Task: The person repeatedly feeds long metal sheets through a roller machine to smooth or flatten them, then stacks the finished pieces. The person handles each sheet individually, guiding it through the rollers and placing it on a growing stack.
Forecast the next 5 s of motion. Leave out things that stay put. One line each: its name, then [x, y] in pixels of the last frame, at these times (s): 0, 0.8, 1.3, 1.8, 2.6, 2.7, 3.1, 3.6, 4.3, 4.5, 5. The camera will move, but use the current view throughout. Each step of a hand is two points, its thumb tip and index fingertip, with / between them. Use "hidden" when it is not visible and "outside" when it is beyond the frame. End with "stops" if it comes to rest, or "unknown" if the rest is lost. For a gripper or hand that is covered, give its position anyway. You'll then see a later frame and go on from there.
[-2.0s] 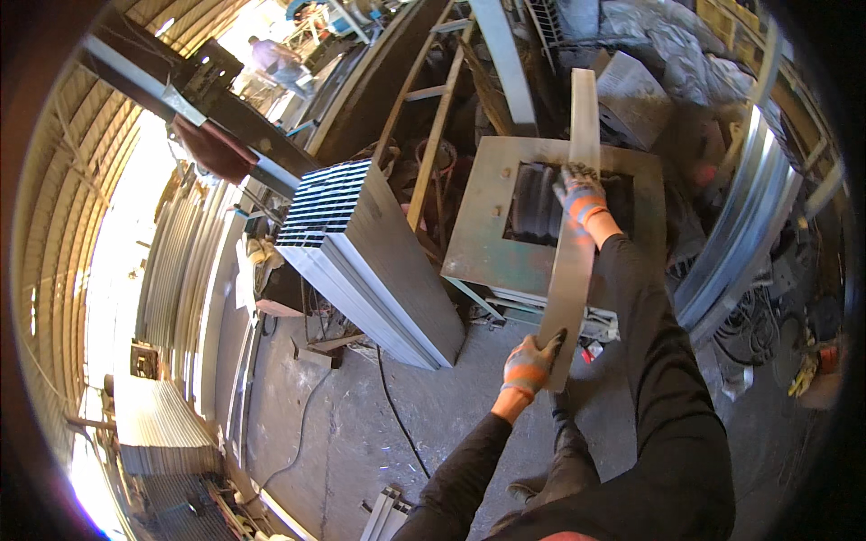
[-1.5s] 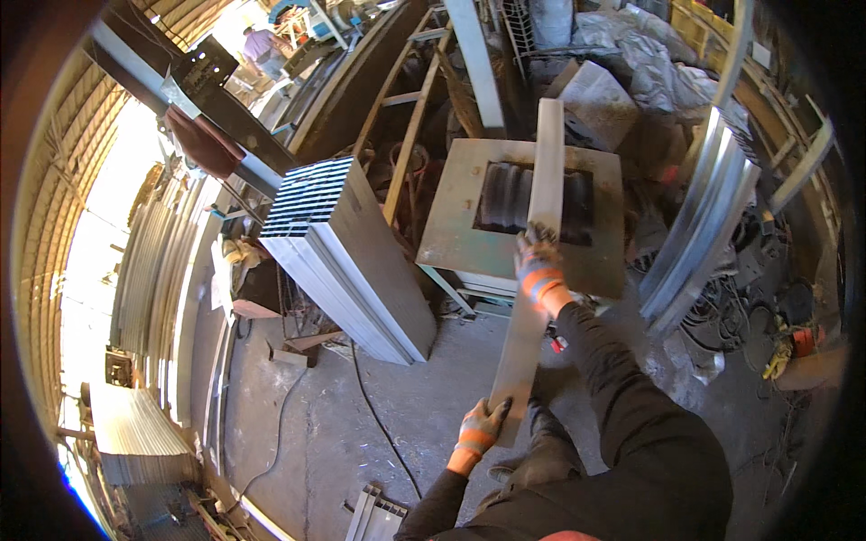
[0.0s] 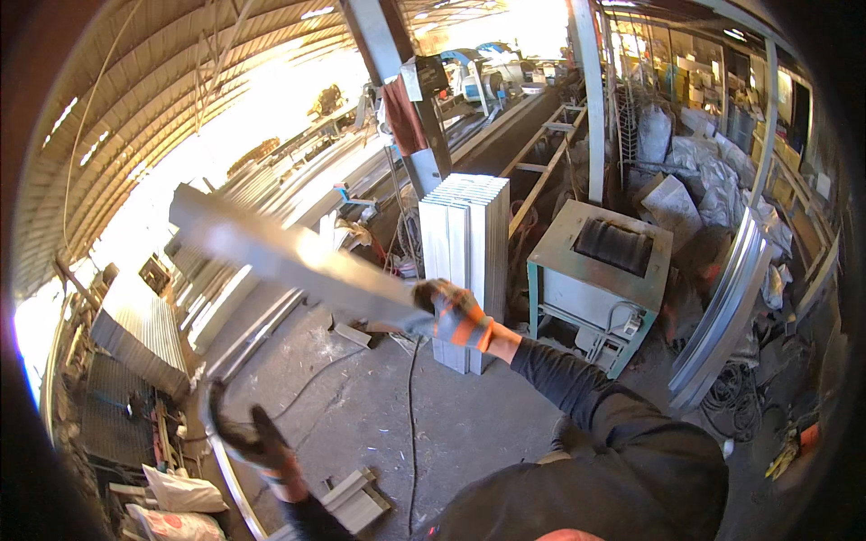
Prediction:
pair of long aluminium profiles: [345, 281] [593, 302] [614, 266] [591, 306] [586, 299] [597, 274] [608, 261] [584, 314] [593, 285] [607, 260] [595, 294]
left hand: [266, 400]/[231, 383] [517, 394]/[517, 411] [581, 316]/[593, 335] [534, 391]/[542, 410] [521, 388]/[515, 401] [556, 342]/[540, 350] [582, 312]/[572, 317] [527, 399]/[513, 405] [548, 366]/[533, 354] [581, 323]/[572, 310] [549, 381]/[541, 370]
right hand: [419, 326]/[420, 294] [602, 275]/[620, 259] [622, 221]/[627, 216] [599, 271]/[607, 257] [601, 279]/[599, 264] [605, 249]/[607, 244] [608, 234]/[615, 222] [577, 294]/[588, 277] [594, 275]/[605, 261] [615, 234]/[621, 226] [593, 276]/[598, 267]

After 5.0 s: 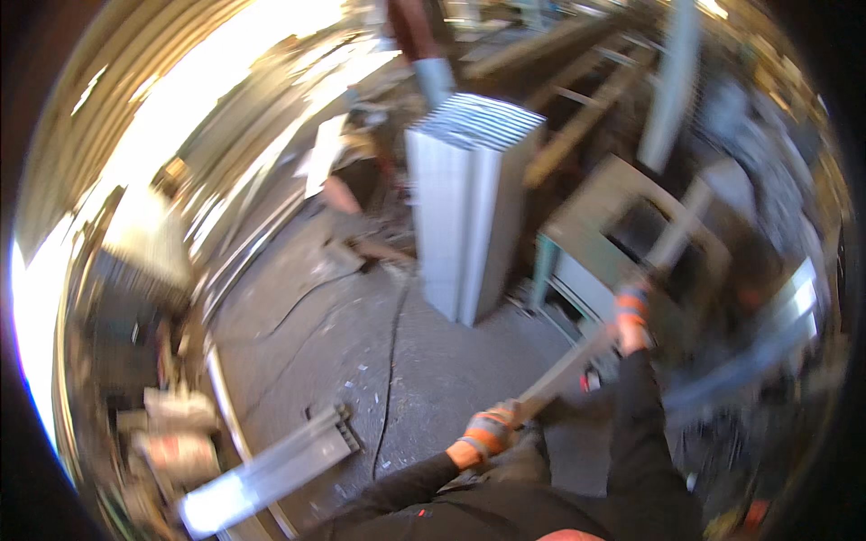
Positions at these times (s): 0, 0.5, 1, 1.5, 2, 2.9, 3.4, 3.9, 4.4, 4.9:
pair of long aluminium profiles: [616, 325] [554, 378] [626, 298] [634, 303] [520, 402] [452, 468] [464, 459] [426, 483] [391, 468] [461, 453]
left hand: [518, 427]/[514, 410] [412, 490]/[408, 466] [565, 376]/[542, 369] [560, 388]/[544, 382] [423, 489]/[412, 473] [361, 500]/[371, 491] [369, 519]/[379, 521] [332, 538]/[342, 521] [243, 528]/[233, 510] [372, 533]/[355, 519]
right hand: [622, 287]/[632, 275] [555, 365]/[575, 346] [649, 246]/[657, 250] [640, 264]/[659, 246] [525, 381]/[561, 363] [495, 457]/[483, 441] [505, 442]/[482, 430] [504, 435]/[483, 416] [479, 395]/[482, 371] [502, 432]/[489, 419]

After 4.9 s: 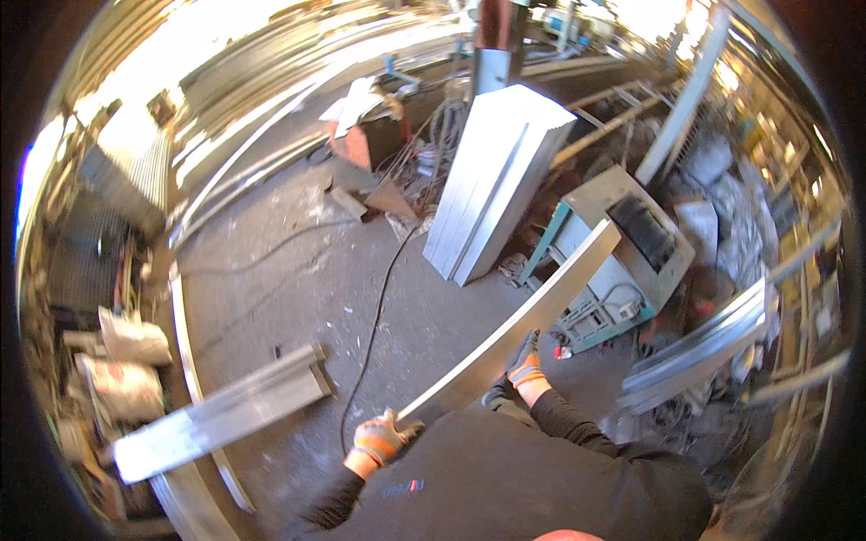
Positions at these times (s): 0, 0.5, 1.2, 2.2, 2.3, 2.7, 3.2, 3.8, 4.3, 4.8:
pair of long aluminium profiles: [511, 338] [571, 308] [642, 241] [553, 310] [555, 305] [598, 273] [644, 238] [608, 270] [563, 309] [499, 262]
left hand: [421, 427]/[390, 420] [482, 363]/[461, 366] [611, 263]/[593, 273] [454, 380]/[432, 376] [454, 381]/[432, 373] [514, 336]/[511, 339] [608, 269]/[603, 265] [533, 320]/[520, 325] [457, 369]/[445, 368] [334, 302]/[314, 283]
right hand: [540, 327]/[518, 328] [589, 287]/[605, 294] [654, 210]/[664, 212] [556, 290]/[585, 281] [555, 288]/[590, 281] [615, 255]/[628, 255] [649, 215]/[657, 211] [609, 255]/[621, 248] [556, 292]/[573, 278] [476, 276]/[474, 249]

